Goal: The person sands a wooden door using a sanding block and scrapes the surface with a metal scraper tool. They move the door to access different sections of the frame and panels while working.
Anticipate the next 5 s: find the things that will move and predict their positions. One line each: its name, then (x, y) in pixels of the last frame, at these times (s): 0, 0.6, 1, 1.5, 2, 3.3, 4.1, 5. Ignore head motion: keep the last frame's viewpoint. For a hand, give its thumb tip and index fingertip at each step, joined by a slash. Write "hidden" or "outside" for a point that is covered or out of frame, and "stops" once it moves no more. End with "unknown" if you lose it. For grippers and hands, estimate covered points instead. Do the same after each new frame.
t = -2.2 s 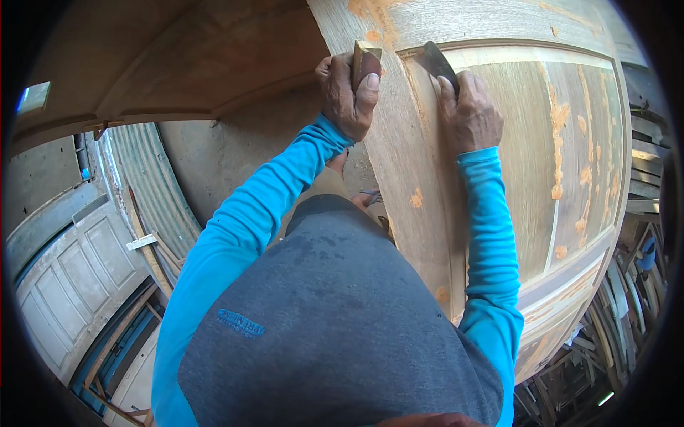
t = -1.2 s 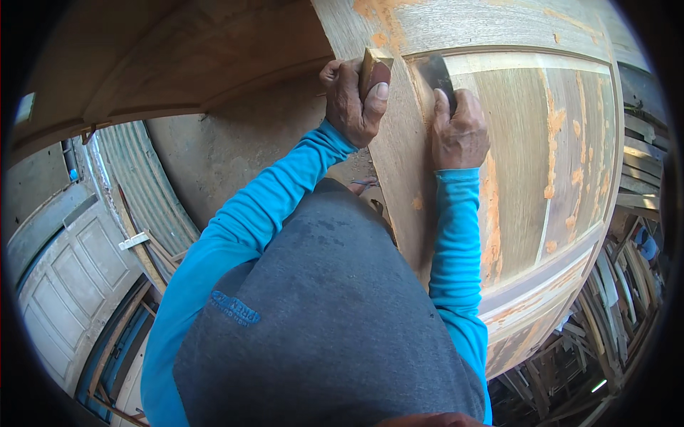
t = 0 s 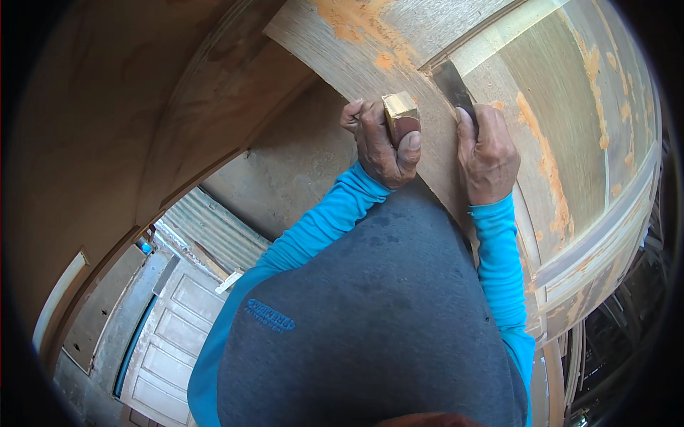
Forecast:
metal scraper with wooden handle: (461, 94) (466, 85) (464, 92) (465, 87) (477, 85) (464, 87) (462, 88) (466, 93)
right hand: (461, 111)/(474, 115) (466, 101)/(479, 101) (469, 107)/(482, 108) (466, 100)/(481, 106) (475, 103)/(490, 107) (466, 100)/(482, 105) (467, 101)/(483, 107) (466, 107)/(485, 113)

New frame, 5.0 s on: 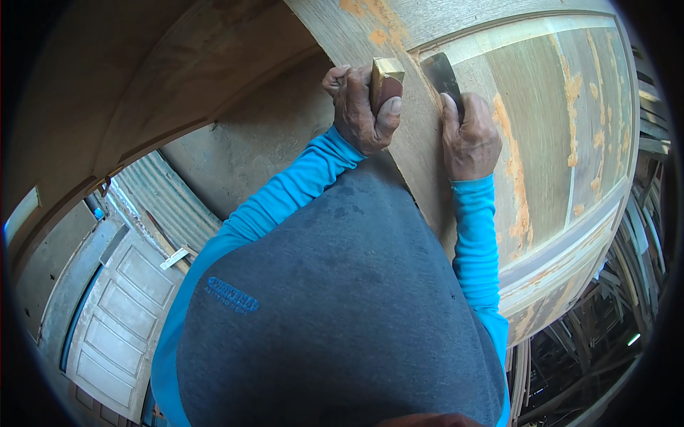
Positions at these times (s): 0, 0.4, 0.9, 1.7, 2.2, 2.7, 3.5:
wooden sanding block wrapped in sandpaper: (387, 82) (387, 79) (382, 78) (468, 233) (467, 260) (486, 274) (485, 236)
metal scraper with wooden handle: (447, 85) (453, 91) (486, 96) (539, 179) stops
left hand: (400, 104)/(382, 70) (399, 101)/(380, 67) (395, 100)/(376, 67) (457, 242)/(467, 222) (457, 270)/(466, 250) (448, 231)/(455, 210) (323, 2)/outside
right hand: (444, 98)/(462, 106) (454, 102)/(469, 109) (484, 106)/(494, 115) (460, 259)/(477, 225) (469, 276)/(472, 252) (479, 277)/(492, 270) (479, 228)/(488, 226)

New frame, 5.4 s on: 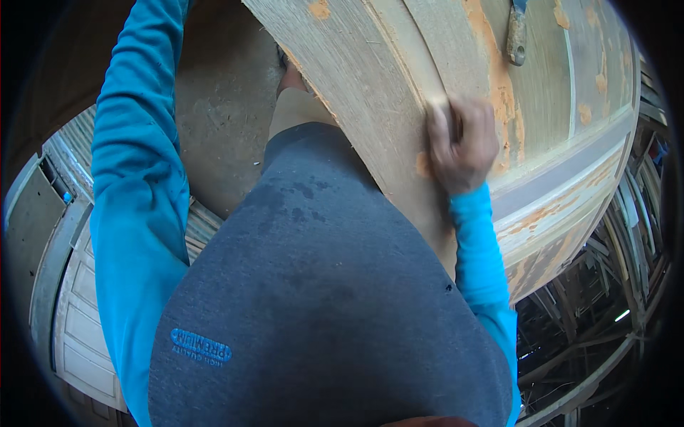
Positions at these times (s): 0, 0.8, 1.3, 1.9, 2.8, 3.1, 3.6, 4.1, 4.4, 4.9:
wooden sanding block wrapped in sandpaper: (446, 115) outside outside (440, 105) (392, 5) outside outside outside outside outside
right hand: (426, 98)/(447, 99) outside outside (432, 102)/(446, 81) outside outside outside unknown

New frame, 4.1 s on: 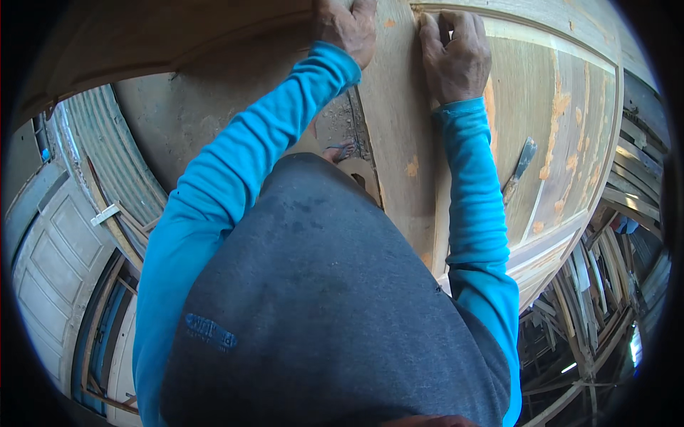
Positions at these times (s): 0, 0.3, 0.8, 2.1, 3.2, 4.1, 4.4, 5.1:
wooden sanding block wrapped in sandpaper: (440, 28) (442, 63) (451, 108) (437, 270) (438, 236) (441, 151) (444, 184) (432, 45)
right hand: (425, 13)/(441, 22) (431, 64)/(447, 69) (440, 115)/(452, 117) (432, 259)/(444, 257) (431, 236)/(446, 229) (432, 148)/(444, 145) (434, 171)/(446, 162) (420, 50)/(434, 51)

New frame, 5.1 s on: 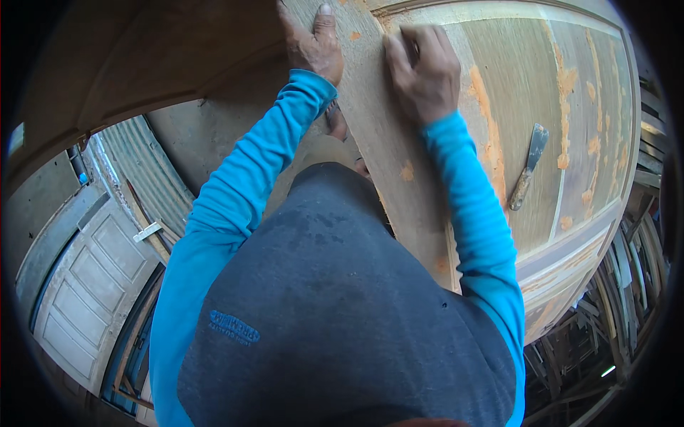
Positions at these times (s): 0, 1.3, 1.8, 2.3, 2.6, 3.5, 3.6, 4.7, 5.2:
wooden sanding block wrapped in sandpaper: (405, 45) (386, 34) (413, 83) (434, 133) (445, 164) (438, 130) (455, 230) (460, 258) (471, 267)
left hand: (326, 9)/outside (322, 21)/(277, 9) (307, 9)/(272, 0) outside (326, 10)/(275, 3) outside outside outside unknown
right hand: (394, 53)/(409, 50) (379, 40)/(394, 36) (382, 62)/(399, 60) (400, 53)/(416, 53) (433, 147)/(445, 144) (430, 141)/(443, 137) (447, 228)/(457, 222) (453, 255)/(464, 253) (465, 264)/(474, 261)

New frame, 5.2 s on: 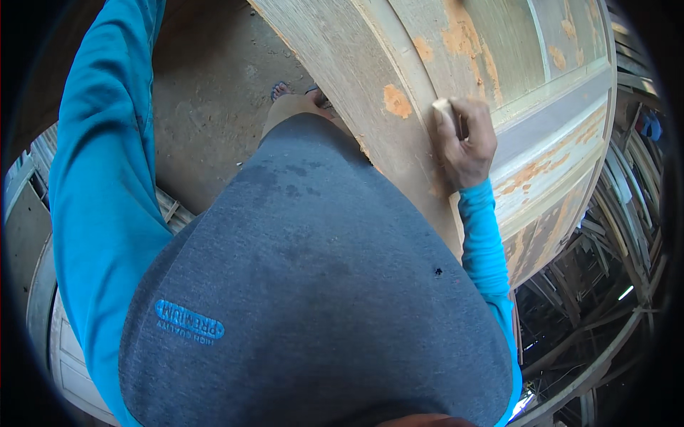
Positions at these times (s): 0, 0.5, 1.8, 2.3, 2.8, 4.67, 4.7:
wooden sanding block wrapped in sandpaper: (450, 114) (417, 76) outside outside outside (457, 150) (452, 156)
right hand: (439, 114)/(451, 103) (408, 84)/(424, 73) outside outside outside (456, 140)/(468, 139) (448, 148)/(460, 146)

